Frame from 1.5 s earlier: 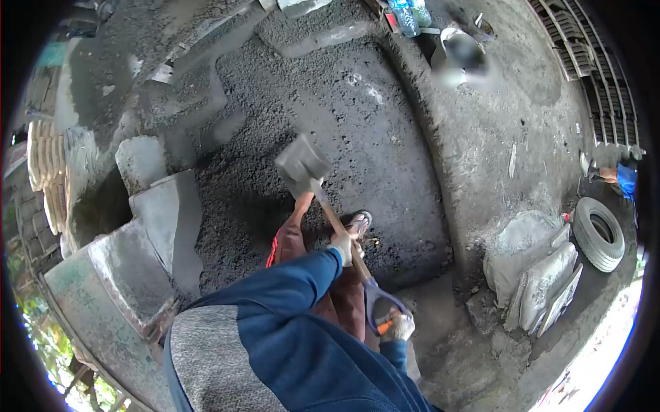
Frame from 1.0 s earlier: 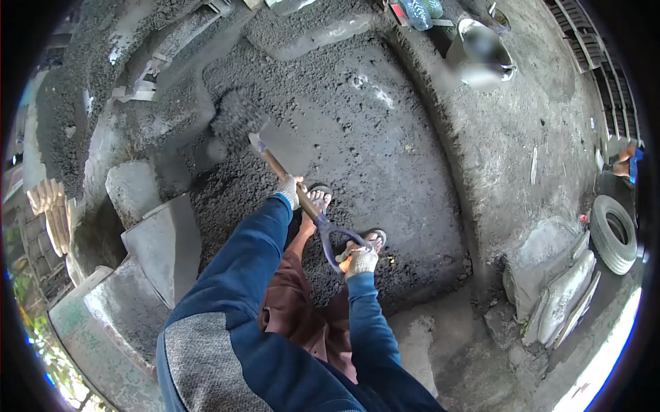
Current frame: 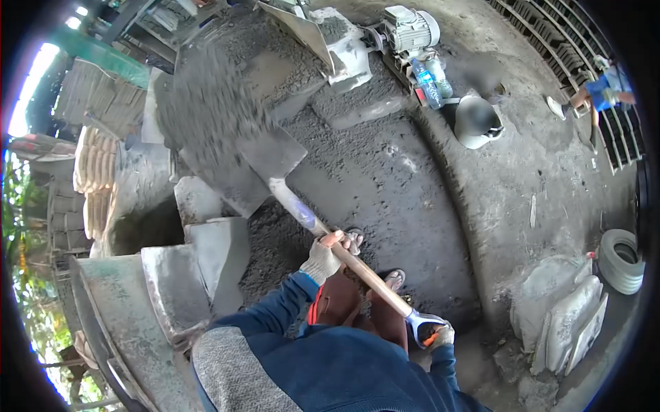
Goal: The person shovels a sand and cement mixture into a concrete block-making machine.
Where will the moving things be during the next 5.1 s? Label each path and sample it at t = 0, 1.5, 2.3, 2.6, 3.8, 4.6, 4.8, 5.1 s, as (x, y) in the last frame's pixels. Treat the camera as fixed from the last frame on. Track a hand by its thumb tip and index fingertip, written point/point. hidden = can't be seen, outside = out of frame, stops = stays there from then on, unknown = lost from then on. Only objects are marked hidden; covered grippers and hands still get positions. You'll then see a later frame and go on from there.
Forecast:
shovel with wooden shaft and blue D-handle: (325, 237) (319, 175) (368, 272) (372, 274) (350, 313) (437, 311) (425, 329) (424, 376)
left hand: (338, 233)/(342, 240) (319, 211)/(313, 217) (383, 277)/(382, 279) (398, 287)/(397, 290) (340, 316)/(345, 315) (414, 329)/(416, 320) (451, 379)/(450, 362) outside/(477, 409)
right hand: (433, 325)/(430, 325) (344, 221)/(345, 218) (404, 350)/(406, 351) (430, 355)/(433, 356) (351, 236)/(348, 230) (404, 306)/(420, 305) (389, 303)/(386, 299) (370, 339)/(368, 336)

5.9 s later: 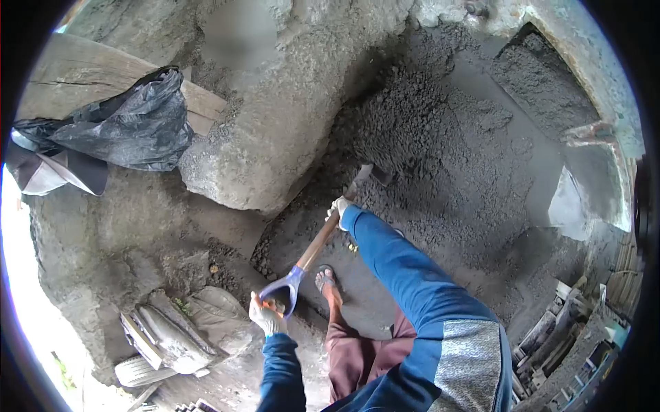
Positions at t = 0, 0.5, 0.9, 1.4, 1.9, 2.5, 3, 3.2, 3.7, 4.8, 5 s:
shovel with wooden shaft and blue D-handle: (328, 229) (372, 253) (498, 303) (571, 392) (514, 362) (322, 343) (381, 299) (394, 312) (560, 386) (449, 366) (354, 342)
left hand: (247, 302)/(257, 308) (264, 314)/(272, 322) (374, 275)/(375, 292) outside/(543, 403) (388, 339)/(387, 349) (249, 408)/(259, 411) (313, 345)/(319, 353) (305, 357)/(309, 365) outside/(453, 411) (315, 394)/(325, 396) (263, 386)/(276, 390)
right hand: (326, 211)/(323, 216) (371, 238)/(370, 240) (520, 288)/(517, 289) (583, 376)/(580, 377) (548, 339)/(545, 342) (312, 341)/(310, 346) (382, 280)/(382, 283) (391, 301)/(391, 304) (577, 366)/(571, 372) (470, 326)/(468, 333) (359, 317)/(358, 319)

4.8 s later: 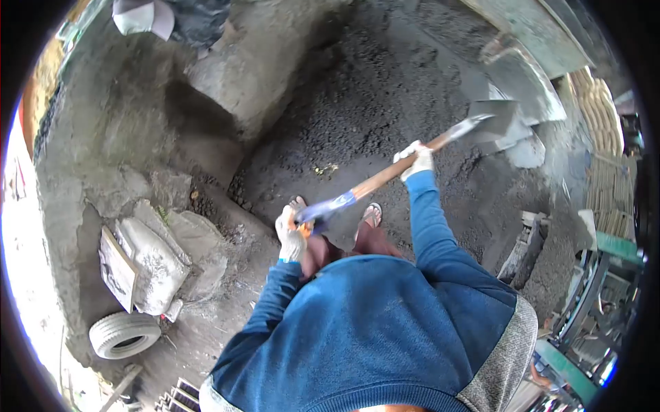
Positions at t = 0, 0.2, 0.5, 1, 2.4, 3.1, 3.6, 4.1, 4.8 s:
shovel with wooden shaft and blue D-handle: (404, 165) (323, 199) (284, 247) (324, 187) (544, 258) (506, 227) (404, 221) (471, 277) (526, 287)
left hand: (288, 209)/(298, 220) (237, 259)/(250, 266) (216, 318)/(233, 320) (267, 224)/(272, 230) (473, 241)/(480, 226) (529, 175)/(521, 207) (441, 154)/(439, 174) (525, 277)/(508, 295) (535, 302)/(536, 296)
right hand: (414, 144)/(414, 151) (326, 187)/(325, 188) (274, 253)/(273, 257) (325, 180)/(320, 183) (529, 242)/(526, 241) (442, 263)/(441, 267) (351, 323)/(349, 334) (315, 296)/(316, 294) (438, 310)/(436, 306)

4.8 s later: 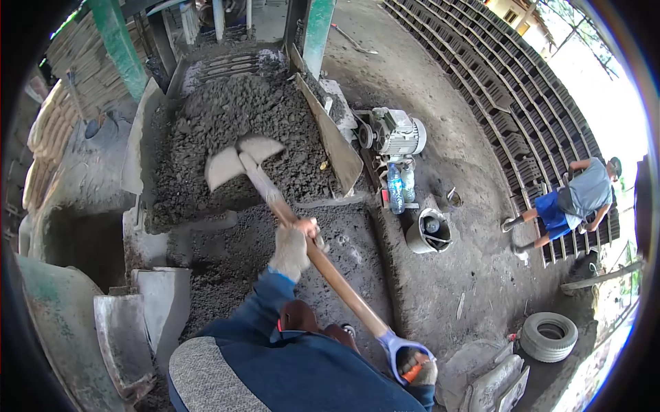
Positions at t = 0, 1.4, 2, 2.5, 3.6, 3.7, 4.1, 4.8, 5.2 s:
shovel with wooden shaft and blue D-handle: (304, 242) (345, 295) (380, 282) (444, 361) (337, 353) (337, 383) outside outside outside
left hand: (313, 218)/(308, 229) (360, 284)/(354, 290) (326, 176)/(333, 191) (372, 324)/(428, 322) (280, 359)/(288, 362) (289, 388)/(297, 389) outside outside outside
right hand: (418, 354)/(415, 356) (406, 392)/(406, 389) (482, 383)/(481, 375) unknown

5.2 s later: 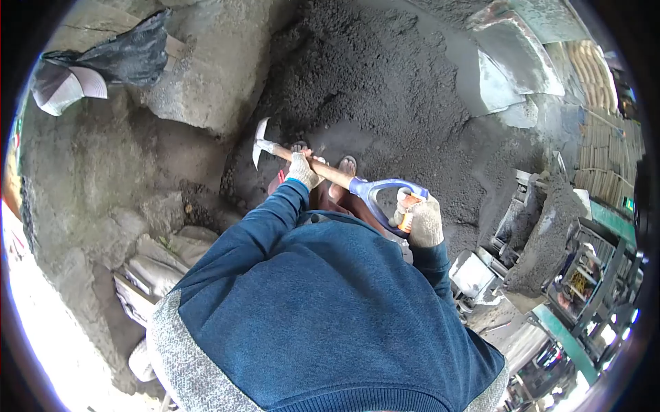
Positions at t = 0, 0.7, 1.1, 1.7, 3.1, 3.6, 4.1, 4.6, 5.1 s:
shovel with wooden shaft and blue D-handle: (330, 173) (393, 159) (392, 160) (348, 144) (282, 130) (396, 130) (534, 170) (299, 143) (263, 165)
left hand: (307, 150)/(308, 152) (259, 226)/(266, 224) (275, 185)/(280, 188) (364, 171)/(357, 163) (219, 203)/(228, 208) (274, 128)/(281, 147) (468, 180)/(463, 155) (213, 188)/(222, 190) (208, 222)/(216, 227)
right hand: (402, 199)/(401, 196) (405, 191)/(408, 174) (395, 190)/(399, 174) (353, 126)/(341, 133) (281, 122)/(280, 125) (413, 121)/(413, 123) (560, 177)/(559, 170) (314, 132)/(311, 132) (264, 153)/(263, 156)

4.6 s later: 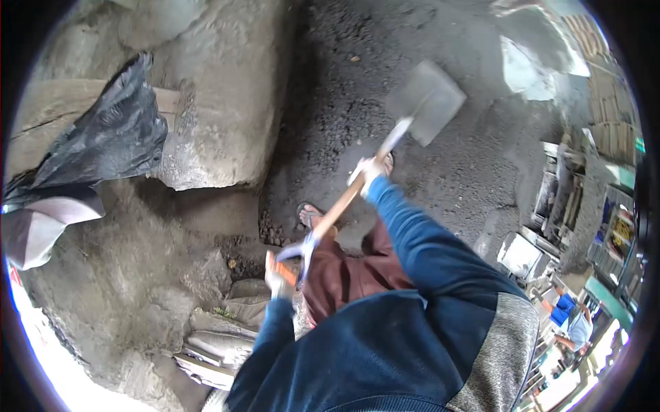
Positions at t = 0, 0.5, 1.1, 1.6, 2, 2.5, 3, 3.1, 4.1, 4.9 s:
shovel with wooden shaft and blue D-handle: (359, 183) (310, 205) (376, 187) (591, 175) (594, 226) (344, 221) (295, 198) (305, 199) (614, 196) (550, 245)
left hand: (271, 257)/(283, 256) (268, 285)/(278, 287) (295, 269)/(306, 276) (558, 170)/(544, 167) (552, 259)/(552, 241) (290, 308)/(297, 308) (264, 269)/(272, 271) (276, 273)/(284, 275) (611, 179)/(602, 173) (436, 136)/(431, 141)
right hand: (368, 165)/(366, 165) (306, 191)/(307, 195) (369, 176)/(368, 178) (595, 166)/(593, 161) (599, 214)/(599, 213) (338, 212)/(338, 214) (292, 182)/(292, 186) (299, 184)/(300, 188) (614, 183)/(613, 185) (521, 245)/(524, 244)

